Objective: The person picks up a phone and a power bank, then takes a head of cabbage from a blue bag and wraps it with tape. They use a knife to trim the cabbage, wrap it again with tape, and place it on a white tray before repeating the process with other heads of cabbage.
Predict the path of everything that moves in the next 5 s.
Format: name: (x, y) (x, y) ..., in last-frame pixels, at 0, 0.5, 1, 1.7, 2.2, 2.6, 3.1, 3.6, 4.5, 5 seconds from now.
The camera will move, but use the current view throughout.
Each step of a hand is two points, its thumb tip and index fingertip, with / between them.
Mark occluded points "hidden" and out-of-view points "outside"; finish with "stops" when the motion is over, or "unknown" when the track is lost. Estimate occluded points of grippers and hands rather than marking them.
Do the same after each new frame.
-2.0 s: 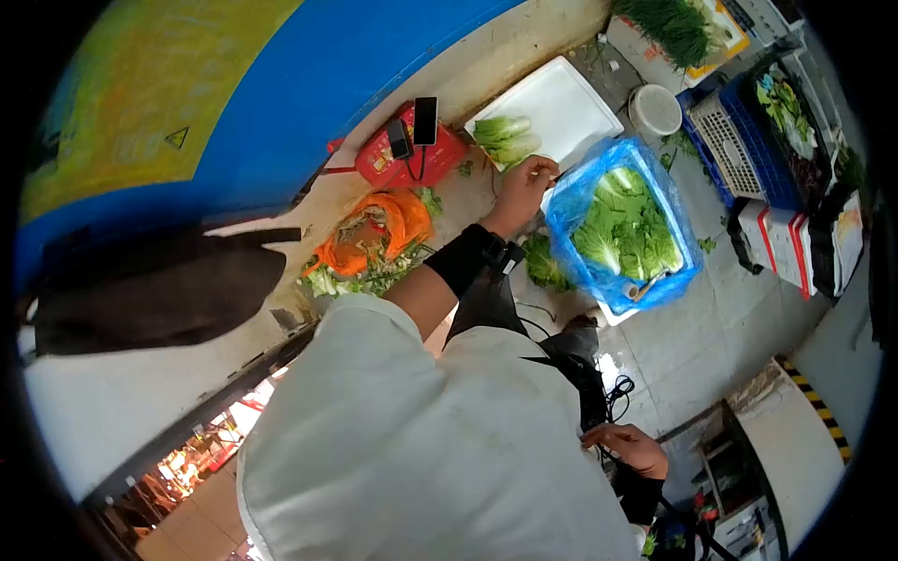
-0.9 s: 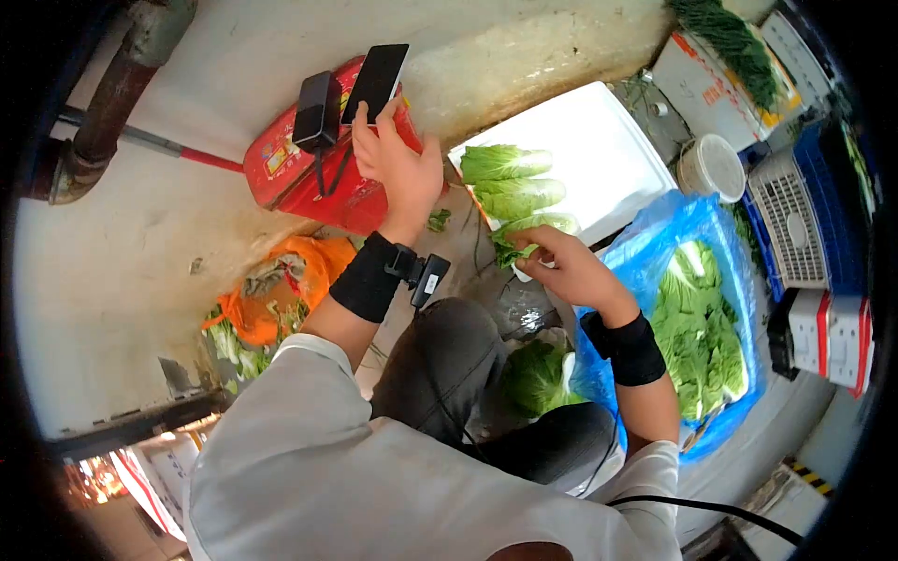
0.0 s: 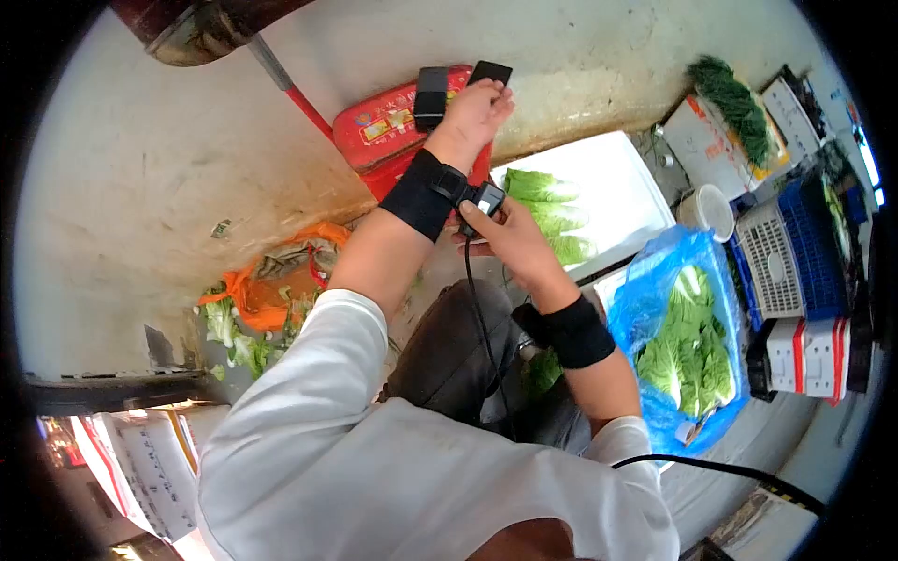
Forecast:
black smartphone: (488, 79) (468, 87) (495, 73) (501, 92) stops
black power bank: (431, 97) (431, 97) (431, 97) (440, 113) (437, 89) stops
left hand: (495, 86)/(491, 74) (505, 73)/(509, 55) (474, 71)/(464, 58) (503, 116)/(471, 76) (498, 110)/(470, 85) (488, 112)/(474, 95) (490, 119)/(470, 99) (490, 119)/(468, 100) (500, 126)/(463, 107) (498, 126)/(466, 102)
right hand: (466, 204)/(465, 206) (432, 200)/(451, 205) (426, 235)/(439, 246) (499, 126)/(505, 136) (502, 111)/(517, 101) (496, 114)/(519, 100) (496, 119)/(519, 101) (494, 123)/(518, 105) (470, 125)/(492, 106) (467, 126)/(490, 100)

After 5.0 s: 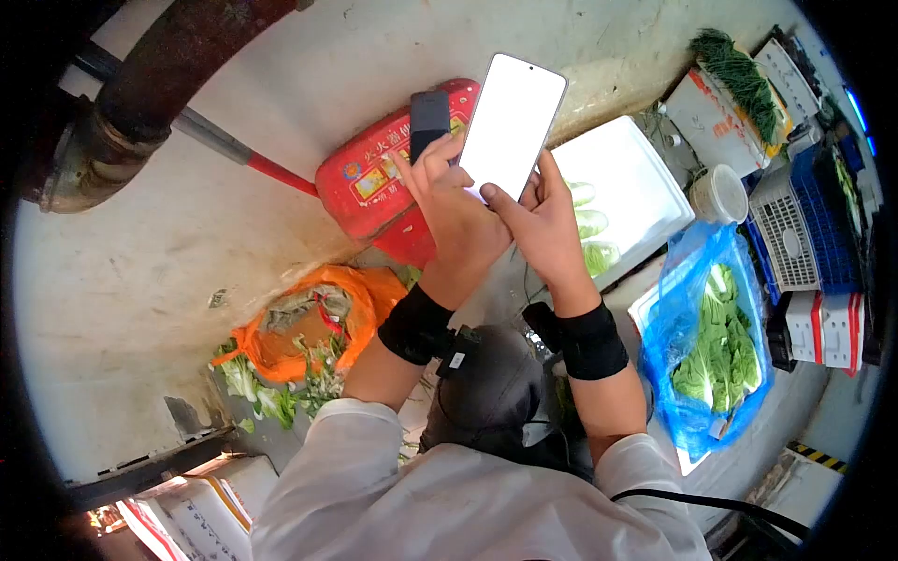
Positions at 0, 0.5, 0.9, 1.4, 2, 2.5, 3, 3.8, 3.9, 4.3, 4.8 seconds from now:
black smartphone: (511, 126) (498, 120) (478, 139) (523, 134) (586, 203) stops
black power bank: (429, 125) (424, 134) (409, 150) (456, 178) (541, 215) stops
head of napa cabbage: hidden hidden hidden (723, 430) (709, 416) (710, 395) (700, 403) (721, 443) (723, 452) (747, 476) (734, 523)
left hand: (525, 180)/(481, 152) (519, 155)/(467, 122) (530, 145)/(468, 113) (531, 168)/(516, 126) (706, 410)/(714, 395) (686, 417)/(711, 398) (686, 423)/(708, 404) (684, 429)/(708, 413) (685, 435)/(711, 418) (742, 447)/(779, 412) (754, 476)/(782, 423)
right hand: (487, 187)/(509, 141) (596, 260)/(601, 232) (680, 372)/(684, 346) (697, 494)/(706, 473) (705, 445)/(716, 435) (690, 451)/(695, 443) (683, 470)/(689, 461) (693, 479)/(701, 470) (696, 479)/(703, 470) (715, 488)/(744, 475) (740, 512)/(761, 477)

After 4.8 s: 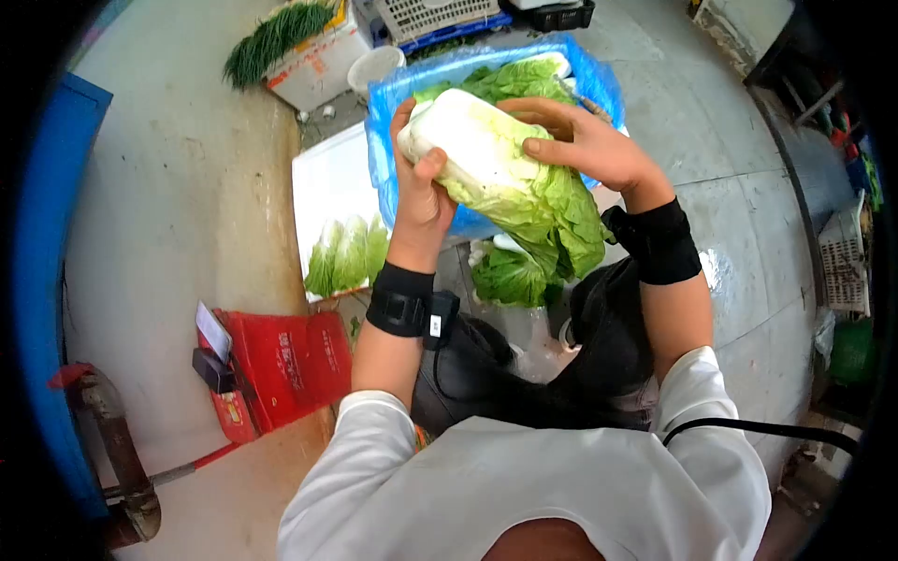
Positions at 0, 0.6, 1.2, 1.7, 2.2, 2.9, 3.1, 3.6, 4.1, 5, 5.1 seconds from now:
head of napa cabbage: (505, 175) (486, 203) (479, 205) (460, 208) (432, 219) (475, 215) (493, 210) (495, 213) (525, 195) (492, 111) (452, 130)
outer cabbage leaf: hidden hidden hidden (539, 222) (533, 201) (540, 246) hidden hidden hidden hidden hidden
outer cabbage leaf: hidden hidden hidden hidden hidden hidden hidden (456, 239) (414, 224) hidden hidden
left hand: (437, 151)/(411, 99) (440, 140)/(469, 140) (424, 143)/(459, 136) (433, 161)/(447, 136) (450, 232)/(459, 156) (473, 187)/(437, 141) (484, 170)/(452, 145) (475, 196)/(461, 159) (433, 183)/(422, 159) (502, 157)/(514, 156) (468, 135)/(486, 125)
right hand: (525, 147)/(499, 105) (480, 149)/(493, 138) (496, 169)/(494, 141) (524, 174)/(500, 144) (574, 201)/(528, 167) (506, 206)/(495, 133) (491, 216)/(481, 135) (500, 212)/(474, 141) (535, 207)/(502, 134) (553, 78)/(554, 64) (527, 98)/(528, 77)

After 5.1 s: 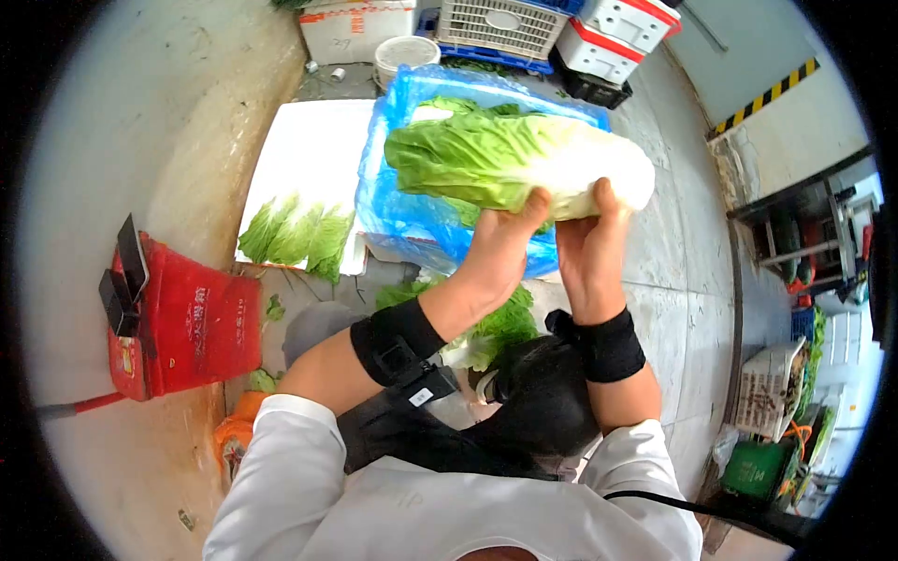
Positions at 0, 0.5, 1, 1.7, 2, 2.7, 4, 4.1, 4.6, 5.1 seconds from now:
head of napa cabbage: (519, 164) (443, 124) (474, 173) (509, 200) (510, 196) (478, 202) (480, 207) (479, 202) (492, 187) (511, 217)
roll of clear tape: (604, 217) (604, 217) (599, 212) (594, 190) (582, 203) (552, 215) (538, 221) (535, 219) (577, 215) hidden
left hand: (534, 179)/(539, 172) (417, 116)/(455, 106) (457, 154)/(489, 155) (472, 184)/(521, 192) (452, 185)/(539, 193) (390, 175)/(521, 189) (441, 165)/(508, 176) (439, 164)/(509, 175) (485, 189)/(502, 183) (527, 247)/(501, 201)
right hand: (601, 172)/(599, 147) (473, 269)/(530, 147) (610, 219)/(610, 203) (603, 200)/(601, 193) (591, 217)/(593, 209) (563, 220)/(576, 193) (554, 200)/(538, 194) (547, 214)/(537, 194) (574, 200)/(571, 199) (525, 231)/(523, 230)

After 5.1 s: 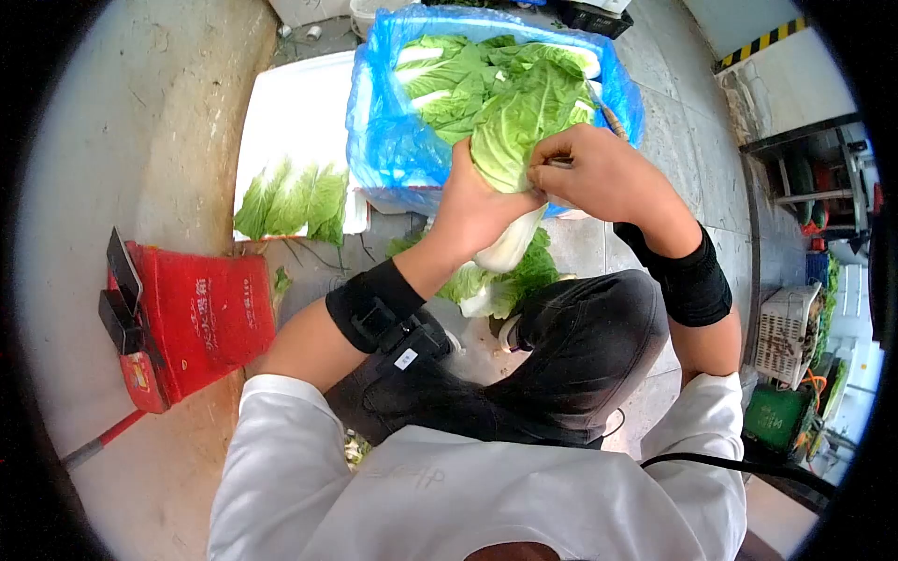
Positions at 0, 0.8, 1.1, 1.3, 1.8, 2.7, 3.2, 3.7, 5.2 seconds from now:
head of napa cabbage: (522, 154) (535, 155) (552, 162) (555, 162) (537, 140) (521, 148) (542, 147) (514, 148) (509, 120)
roll of clear tape: hidden hidden hidden hidden (610, 188) (606, 185) (620, 179) (590, 173) (623, 157)
left hand: (544, 188)/(508, 136) (548, 193)/(507, 129) (556, 186)/(534, 132) (558, 192)/(539, 132) (528, 152)/(526, 117) (465, 112)/(533, 119) (467, 105)/(532, 114) (470, 123)/(488, 124) (467, 98)/(524, 103)
right hand: (541, 171)/(538, 168) (535, 179)/(590, 192) (547, 184)/(597, 186) (555, 184)/(599, 188) (603, 182)/(603, 164) (590, 171)/(574, 158) (581, 204)/(562, 153) (566, 150)/(565, 142) (612, 135)/(590, 130)

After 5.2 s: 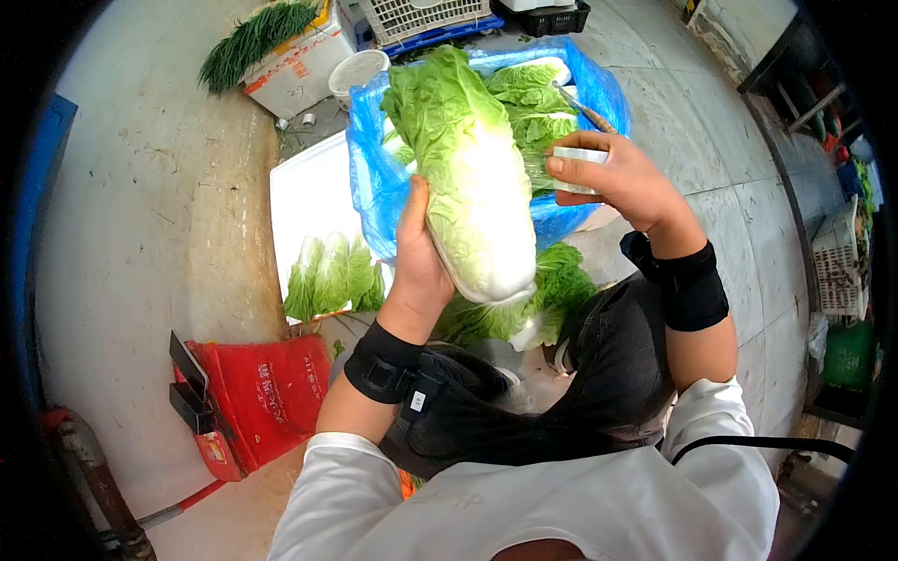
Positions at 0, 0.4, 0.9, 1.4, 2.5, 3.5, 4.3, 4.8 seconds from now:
head of napa cabbage: (463, 175) (479, 174) (468, 181) (447, 193) (418, 204) (396, 216) (490, 167) (459, 173)
roll of clear tape: (577, 170) (563, 184) (549, 182) (556, 171) (555, 186) (511, 201) (575, 178) (550, 182)
left hand: (418, 171)/(474, 153) (416, 172)/(487, 152) (458, 190)/(479, 171) (401, 190)/(456, 158) (421, 200)/(474, 180) (419, 185)/(479, 168) (431, 181)/(460, 174) (399, 187)/(467, 167)
right hand: (548, 157)/(543, 153) (532, 169)/(526, 162) (509, 184)/(524, 162) (556, 163)/(560, 144) (525, 213)/(513, 168) (516, 219)/(506, 183) (539, 210)/(525, 162) (520, 180)/(518, 162)

